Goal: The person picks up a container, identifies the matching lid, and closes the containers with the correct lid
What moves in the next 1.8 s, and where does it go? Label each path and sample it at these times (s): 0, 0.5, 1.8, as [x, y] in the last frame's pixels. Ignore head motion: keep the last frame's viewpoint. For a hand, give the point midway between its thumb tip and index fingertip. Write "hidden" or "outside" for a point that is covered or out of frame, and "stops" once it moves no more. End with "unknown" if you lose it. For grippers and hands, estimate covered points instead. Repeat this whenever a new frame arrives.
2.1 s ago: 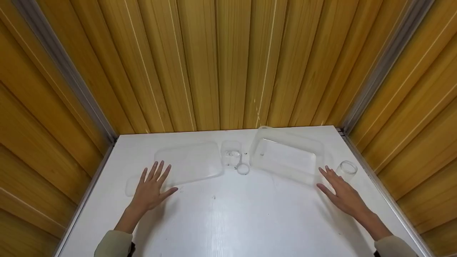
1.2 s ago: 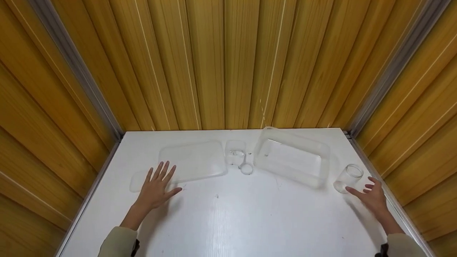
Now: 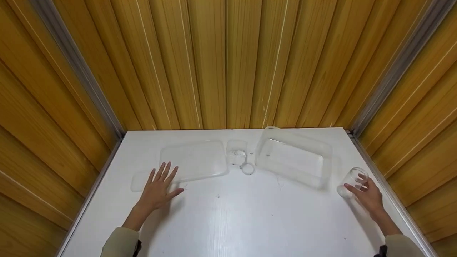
clear cylindrical jar: [353, 183] [350, 185] [286, 183]
right hand: [356, 183] [354, 184] [288, 183]

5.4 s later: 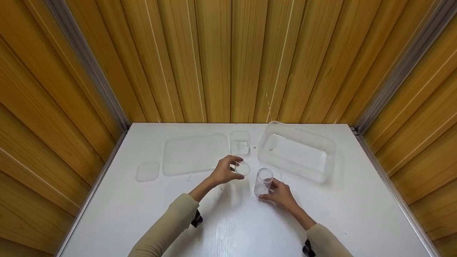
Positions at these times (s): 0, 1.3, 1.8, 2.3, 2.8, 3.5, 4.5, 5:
small round clear lid: [242, 168] [243, 167] [252, 165] [257, 170] stops
left hand: [247, 171] [249, 168] [256, 168] [264, 171] [265, 174] stops

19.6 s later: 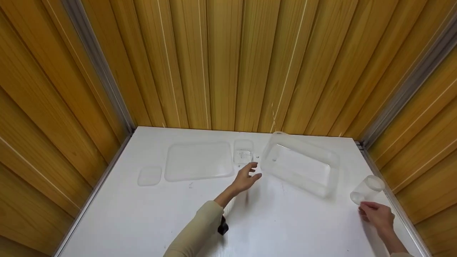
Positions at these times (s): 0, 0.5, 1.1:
large clear rectangular container: [299, 165] [299, 165] [300, 180]
left hand: [263, 171] [270, 164] [266, 179]
right hand: [364, 206] [339, 183] [342, 198]

